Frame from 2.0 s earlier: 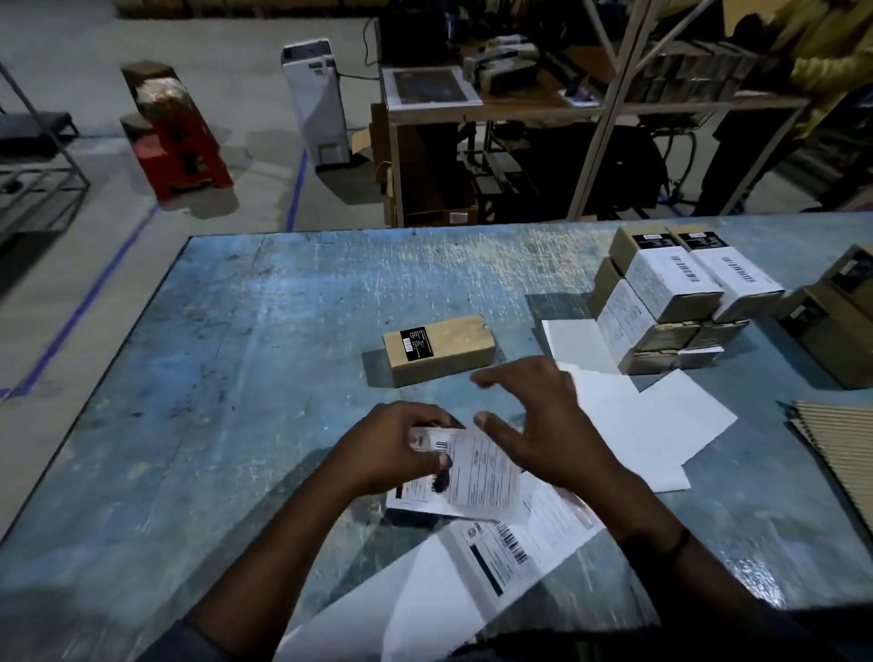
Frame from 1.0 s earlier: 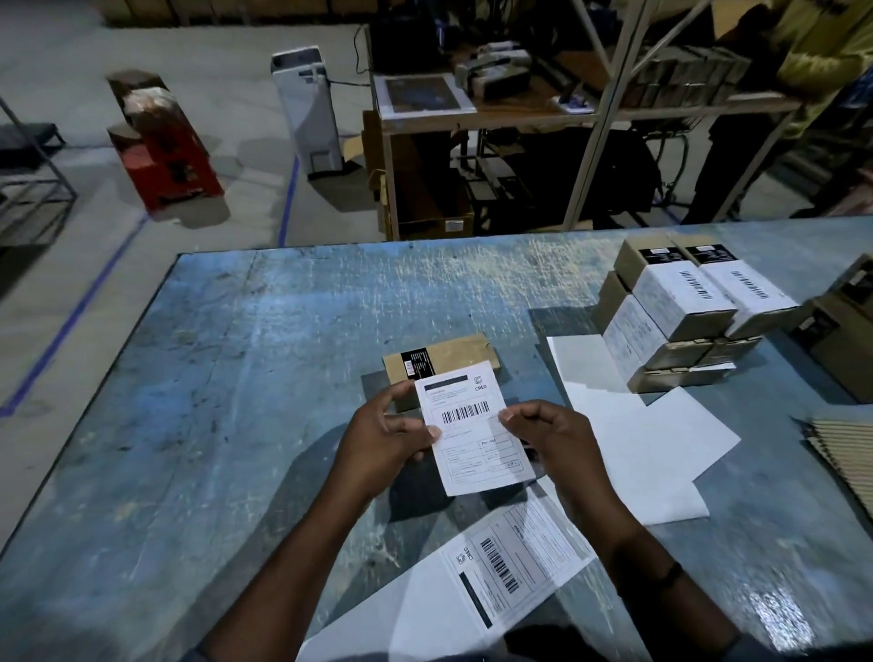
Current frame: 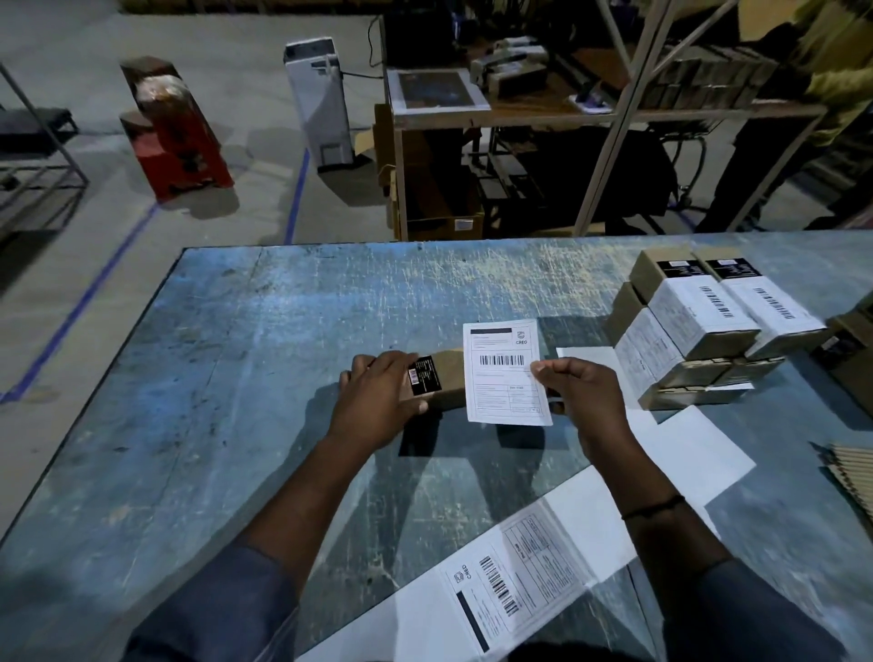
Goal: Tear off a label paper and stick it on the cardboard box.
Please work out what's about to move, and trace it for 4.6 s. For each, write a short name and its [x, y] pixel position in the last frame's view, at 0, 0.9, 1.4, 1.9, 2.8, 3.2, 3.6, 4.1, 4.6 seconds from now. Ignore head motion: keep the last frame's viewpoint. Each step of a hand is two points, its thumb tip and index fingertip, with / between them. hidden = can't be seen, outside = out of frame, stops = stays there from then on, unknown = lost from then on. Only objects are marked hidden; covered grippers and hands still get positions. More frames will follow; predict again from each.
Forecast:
white barcode shipping label: [506, 373] [472, 379] [472, 378] [471, 381] [470, 386] [470, 386] [471, 392] stops
small cardboard box with black sticker: [447, 378] [431, 386] [431, 386] [431, 387] [431, 387] [438, 385] [439, 385] [437, 385] [447, 385]
left hand: [427, 404]/[416, 351] [416, 403]/[424, 353] [417, 405]/[429, 357] [416, 404]/[430, 360] [417, 405]/[434, 366] [443, 375]/[435, 367] [447, 380]/[453, 350] [451, 381]/[441, 361] [440, 377]/[453, 362]
right hand: [533, 367]/[531, 372] [499, 373]/[502, 381] [496, 374]/[500, 381] [497, 372]/[499, 381] [496, 377]/[529, 393] [493, 379]/[491, 359] [489, 371]/[465, 351] [490, 377]/[481, 366] [489, 378]/[475, 366]

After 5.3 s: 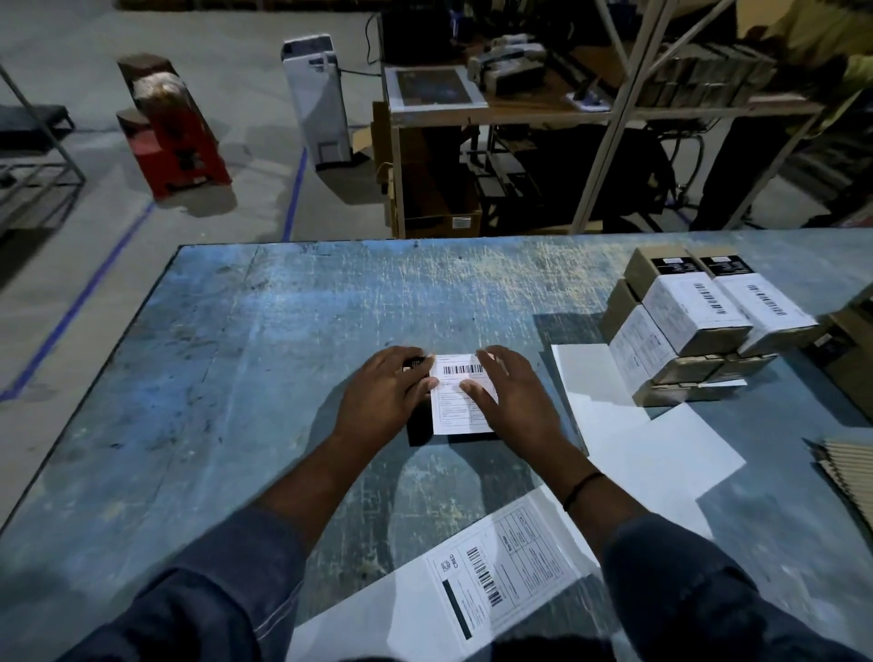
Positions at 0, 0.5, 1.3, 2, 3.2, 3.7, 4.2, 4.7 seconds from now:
white barcode shipping label: [460, 388] [469, 371] [463, 356] [462, 348] [467, 351] [465, 351] [463, 355] [445, 349]
small cardboard box with black sticker: [439, 382] [449, 385] [447, 368] [452, 371] [454, 367] [452, 367] [450, 368] [443, 369]
left hand: [429, 378]/[427, 362] [423, 378]/[436, 360] [435, 378]/[449, 348] [459, 365]/[446, 347] [423, 366]/[430, 346] [425, 365]/[432, 349] [435, 371]/[430, 362] [446, 366]/[439, 343]
right hand: [468, 381]/[482, 357] [505, 396]/[484, 362] [480, 377]/[471, 347] [462, 359]/[468, 350] [498, 366]/[497, 343] [502, 364]/[503, 348] [495, 366]/[501, 365] [459, 356]/[453, 340]

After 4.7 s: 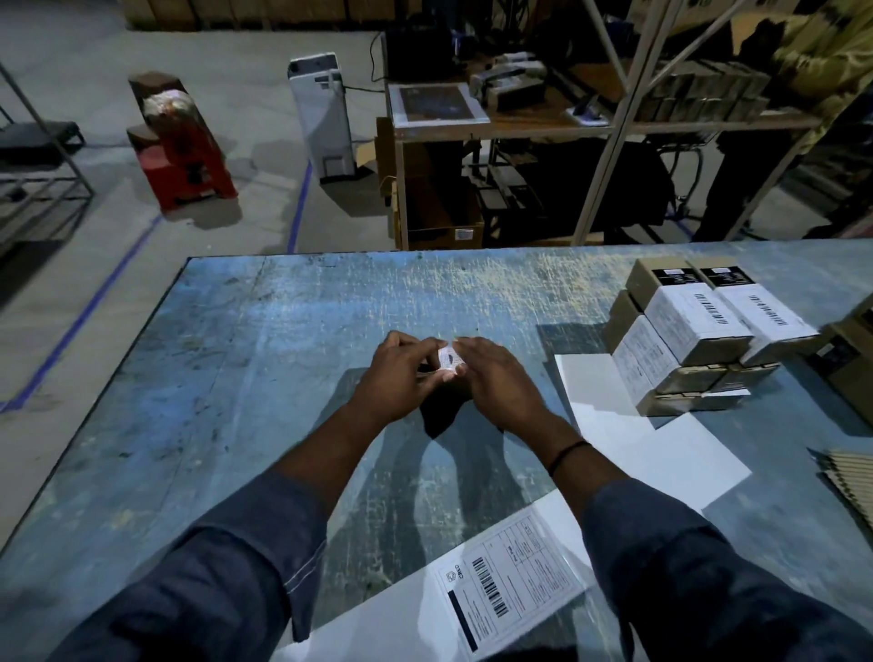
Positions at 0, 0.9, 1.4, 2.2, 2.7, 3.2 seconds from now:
white barcode shipping label: [449, 359] [465, 360] [466, 361] [469, 403] [548, 331] [731, 284]
small cardboard box with black sticker: [447, 378] [455, 375] [452, 376] [451, 405] [532, 317] [723, 270]
left hand: [450, 375]/[443, 352] [428, 372]/[438, 343] [423, 384]/[435, 369] [421, 433]/[426, 385] [447, 397]/[447, 357] [478, 409]/[482, 391]
right hand: [463, 366]/[457, 350] [494, 366]/[493, 339] [508, 389]/[500, 361] [477, 439]/[478, 380] [536, 355]/[564, 303] [714, 294]/[762, 271]

